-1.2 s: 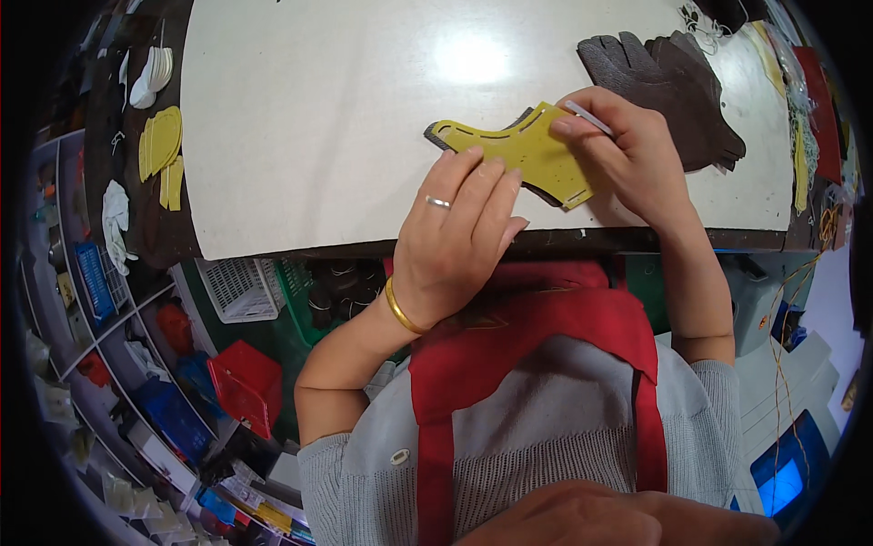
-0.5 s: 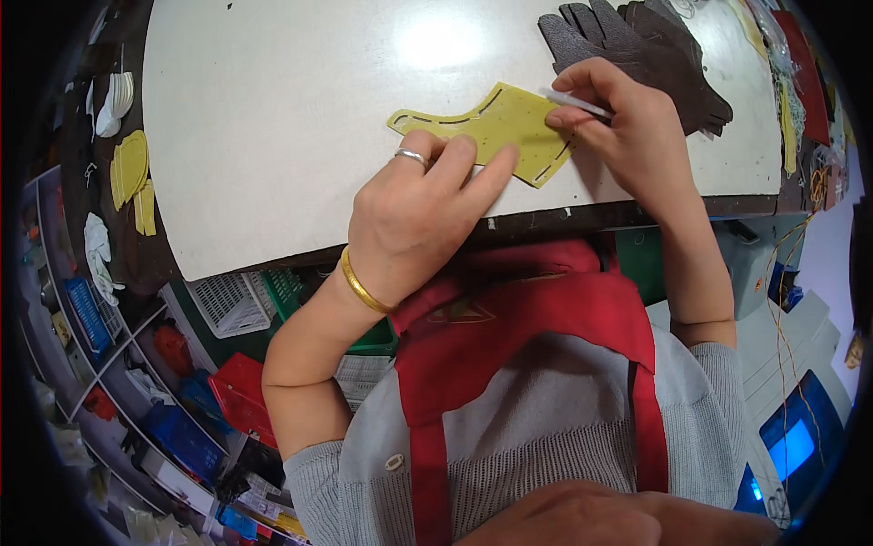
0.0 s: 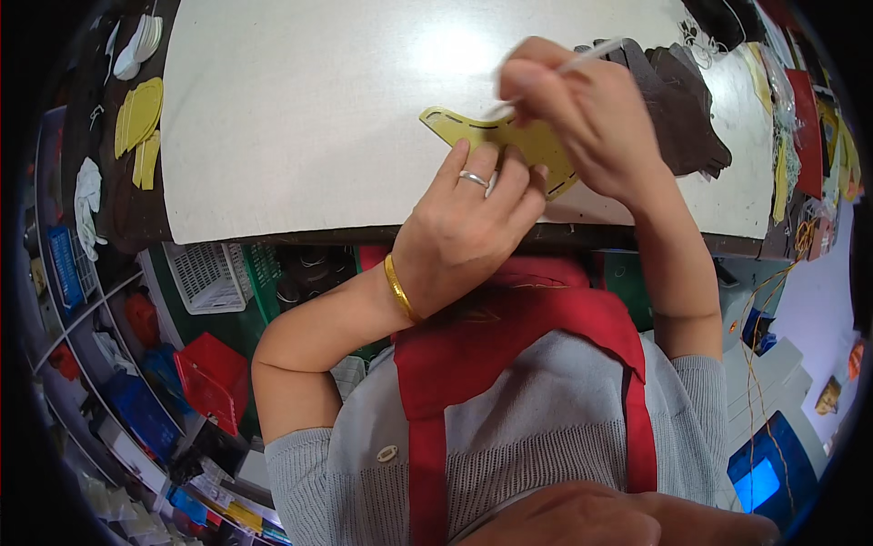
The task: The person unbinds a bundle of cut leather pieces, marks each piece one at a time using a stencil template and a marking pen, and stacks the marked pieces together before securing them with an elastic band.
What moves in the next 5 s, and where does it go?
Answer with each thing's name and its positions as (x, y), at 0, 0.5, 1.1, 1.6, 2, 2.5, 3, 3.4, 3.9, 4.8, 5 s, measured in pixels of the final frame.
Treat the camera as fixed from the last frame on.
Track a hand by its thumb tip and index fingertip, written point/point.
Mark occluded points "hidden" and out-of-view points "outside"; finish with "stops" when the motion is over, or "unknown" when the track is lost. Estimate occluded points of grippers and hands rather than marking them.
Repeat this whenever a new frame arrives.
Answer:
yellow stencil template: (516, 142) (525, 144) (518, 140) (515, 139) (495, 140) (490, 159) (767, 128) (767, 143) (738, 145) stops
white marking pen: (562, 71) (581, 89) (658, 166) (657, 142) (539, 114) (691, 156) (753, 187) (759, 198) (735, 169) (650, 94) (753, 142)
stack of dark leather pieces: (671, 106) (671, 106) (671, 106) (671, 106) (671, 106) (671, 106) (680, 127) (685, 118) (686, 111) (628, 47) (655, 86)
left hand: (511, 203)/(531, 168) (515, 206)/(539, 177) (503, 203)/(540, 175) (502, 207)/(540, 172) (506, 194)/(528, 171) (500, 202)/(515, 190) (595, 141)/(696, 110) (609, 127)/(703, 127) (624, 152)/(647, 153) (633, 80)/outside (621, 106)/(676, 35)
right hand: (505, 78)/(503, 83) (534, 88)/(553, 86) (614, 137)/(623, 149) (564, 140)/(569, 129) (538, 98)/(554, 95) (550, 189)/(569, 162) (767, 162)/(750, 136) (769, 174)/(751, 145) (774, 166)/(769, 156) (630, 106)/(637, 68) (734, 105)/(705, 73)

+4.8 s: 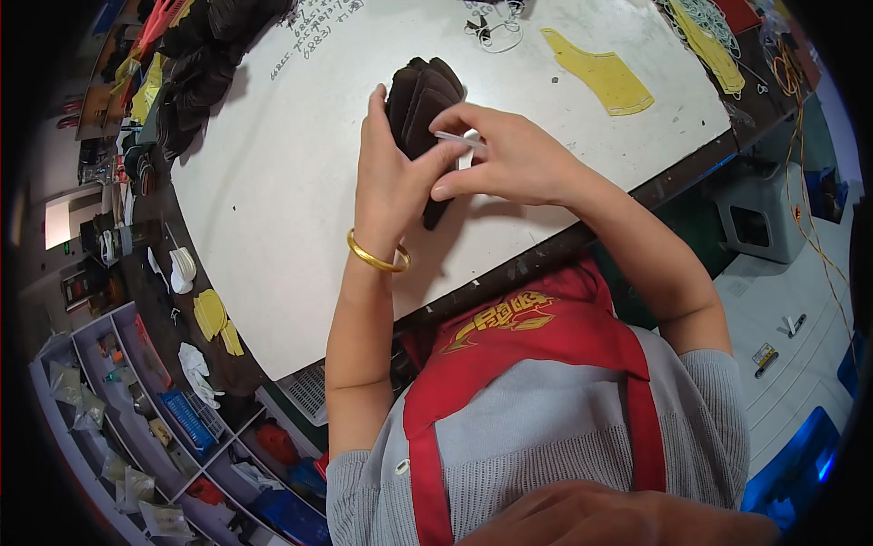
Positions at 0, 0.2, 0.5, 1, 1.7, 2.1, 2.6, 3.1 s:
white marking pen: (461, 141) (599, 65) (499, 124) (450, 102) (574, 96) (535, 127) (494, 161) (583, 145)
stack of dark leather pieces: (423, 120) (461, 130) (453, 151) (414, 166) (447, 197) (392, 185) (468, 182) (443, 188)
white elastic band: hidden hidden hidden hidden (503, 115) (413, 204) (463, 186) (438, 176)
left hand: (447, 139)/(383, 87) (458, 164)/(422, 88) (467, 175)/(410, 110) (393, 176)/(422, 142) (456, 215)/(427, 150) (355, 203)/(404, 161) (478, 211)/(429, 144) (455, 219)/(405, 157)
right hand: (440, 178)/(444, 126) (536, 63)/(504, 58) (468, 93)/(437, 72) (452, 107)/(458, 108) (520, 104)/(516, 140) (567, 207)/(525, 174) (475, 177)/(466, 123) (531, 134)/(517, 146)

